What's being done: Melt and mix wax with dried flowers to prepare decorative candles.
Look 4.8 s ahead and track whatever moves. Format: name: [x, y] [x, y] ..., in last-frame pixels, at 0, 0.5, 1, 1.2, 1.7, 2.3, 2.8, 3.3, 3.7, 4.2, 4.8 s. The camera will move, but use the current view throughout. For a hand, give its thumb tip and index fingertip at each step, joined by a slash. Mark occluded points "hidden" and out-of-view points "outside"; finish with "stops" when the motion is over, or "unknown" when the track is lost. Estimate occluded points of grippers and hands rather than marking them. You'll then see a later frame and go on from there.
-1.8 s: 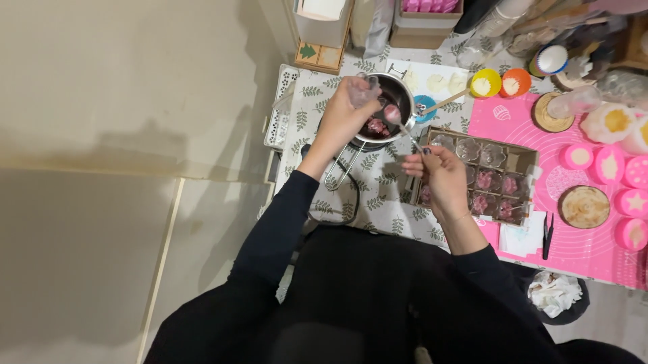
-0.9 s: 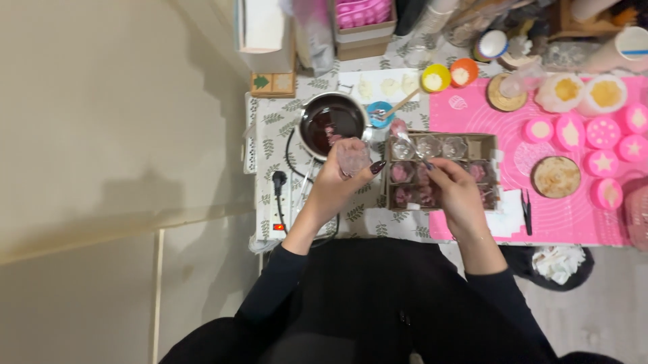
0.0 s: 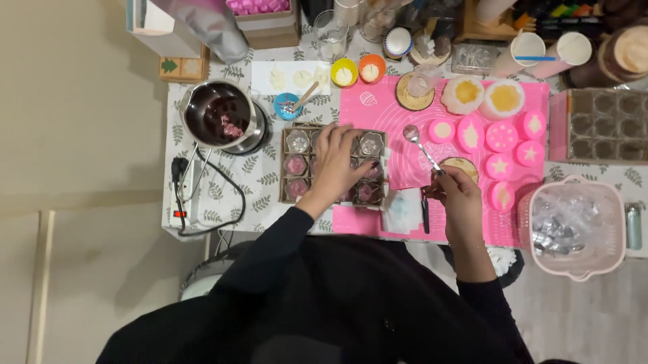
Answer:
metal spoon: [425, 153] [407, 149] [419, 145] [418, 141] [354, 125] [245, 100] [156, 120] [170, 101] [183, 102] [197, 103] [206, 94]
flower-shaped clear candle cup: [372, 170] hidden hidden hidden [285, 156] [209, 133] [188, 115] [200, 114] [200, 114] [196, 108] [172, 107]
left hand: [371, 165]/[359, 133] [377, 181]/[367, 141] [384, 194]/[375, 142] [384, 179]/[366, 137] [273, 172]/[267, 141] [202, 151]/[179, 115] [174, 122]/[158, 94] [184, 118]/[167, 96] [187, 114]/[170, 98] [185, 108]/[168, 87] [165, 116]/[142, 84]
right hand: [442, 174]/[435, 171] [429, 167]/[421, 165] [438, 167]/[431, 163] [439, 165]/[432, 161] [380, 146]/[372, 144] [279, 110]/[274, 109] [169, 128]/[170, 119] [190, 114]/[187, 109] [185, 111]/[184, 103] [203, 104]/[207, 107] [222, 100]/[221, 95]

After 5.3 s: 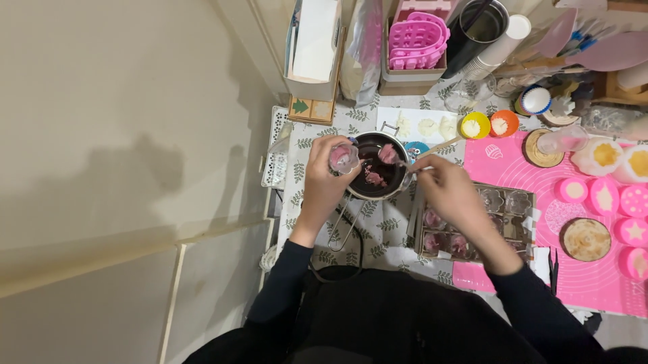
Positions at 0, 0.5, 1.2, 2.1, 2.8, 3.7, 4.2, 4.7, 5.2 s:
metal spoon: [402, 163] [385, 174] [383, 168] [397, 183] [399, 188] [397, 185] [477, 194] [592, 241] [615, 240]
flower-shaped clear candle cup: [343, 158] [366, 160] [350, 152] [332, 163] [336, 175] [333, 201] [411, 205] [517, 200] [537, 228]
left hand: [360, 164]/[349, 142] [380, 157]/[363, 146] [365, 159]/[351, 143] [352, 176]/[336, 148] [356, 189]/[339, 160] [354, 214]/[327, 193] [420, 229]/[414, 197] [525, 221]/[532, 191] [550, 244]/[544, 211]
right hand: [424, 175]/[415, 171] [399, 175]/[392, 184] [395, 179]/[383, 188] [407, 196]/[411, 196] [403, 211]/[409, 208] [407, 203]/[408, 195] [486, 218]/[481, 211] [597, 265]/[588, 260] [630, 263]/[617, 260]

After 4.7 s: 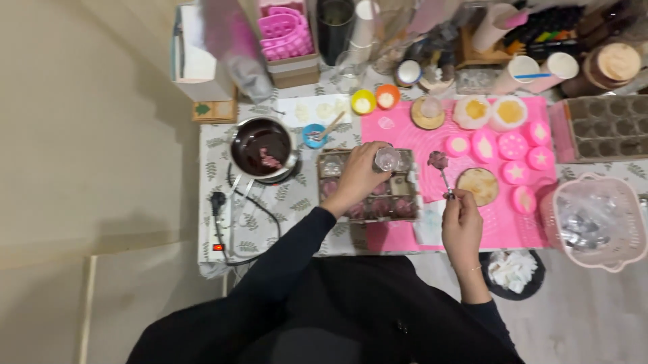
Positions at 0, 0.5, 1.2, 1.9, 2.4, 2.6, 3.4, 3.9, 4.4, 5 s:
metal spoon: [444, 178] [463, 173] [439, 175] [443, 171] [355, 157] [315, 138] [260, 142] [268, 151] [272, 154] [274, 148]
flower-shaped clear candle cup: [386, 159] [411, 182] stops
flower-shaped clear candle cup: [387, 185] [387, 185] [387, 185] [387, 185] [271, 175] [269, 164] [267, 148] stops
left hand: [389, 174]/[386, 147] [418, 190]/[405, 162] [406, 190]/[381, 154] [403, 187]/[377, 153] [284, 182]/[269, 169] [279, 173]/[250, 158] [255, 156]/[244, 131] [260, 160]/[247, 137] [259, 153]/[249, 132] [260, 152]/[242, 129]
right hand: [451, 197]/[447, 196] [477, 189]/[471, 190] [456, 190]/[452, 190] [458, 184]/[452, 184] [373, 165]/[368, 169] [333, 152]/[325, 153] [269, 143]/[279, 144] [278, 150]/[282, 156] [279, 154]/[281, 167] [284, 147]/[282, 159]

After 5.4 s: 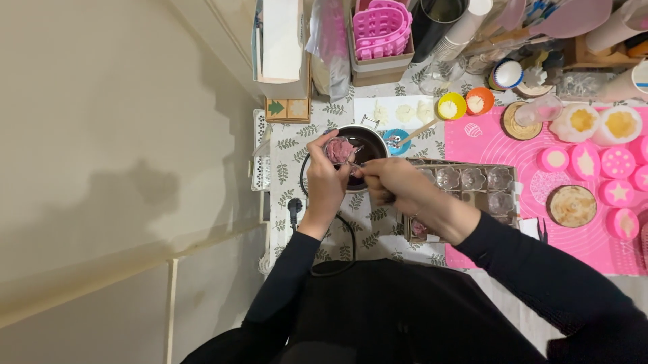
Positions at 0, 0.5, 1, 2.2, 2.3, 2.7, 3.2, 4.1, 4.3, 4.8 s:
metal spoon: [354, 165] [350, 165] [353, 162] [382, 167] [385, 167] [359, 166] [357, 159] [374, 167] [376, 168] [352, 154]
left hand: [350, 158]/[332, 136] [351, 146]/[329, 139] [350, 152]/[328, 140] [339, 168]/[331, 141] [338, 171]/[329, 143] [343, 167]/[336, 138] [352, 156]/[334, 132] [339, 163]/[328, 133] stops
right hand: [365, 165]/[361, 175] [355, 173]/[352, 178] [363, 167]/[359, 175] [398, 175]/[394, 172] [405, 179]/[398, 177] [369, 172]/[363, 182] [362, 164]/[358, 172] [388, 185]/[388, 185] [393, 179]/[395, 177] [378, 164]/[375, 155]

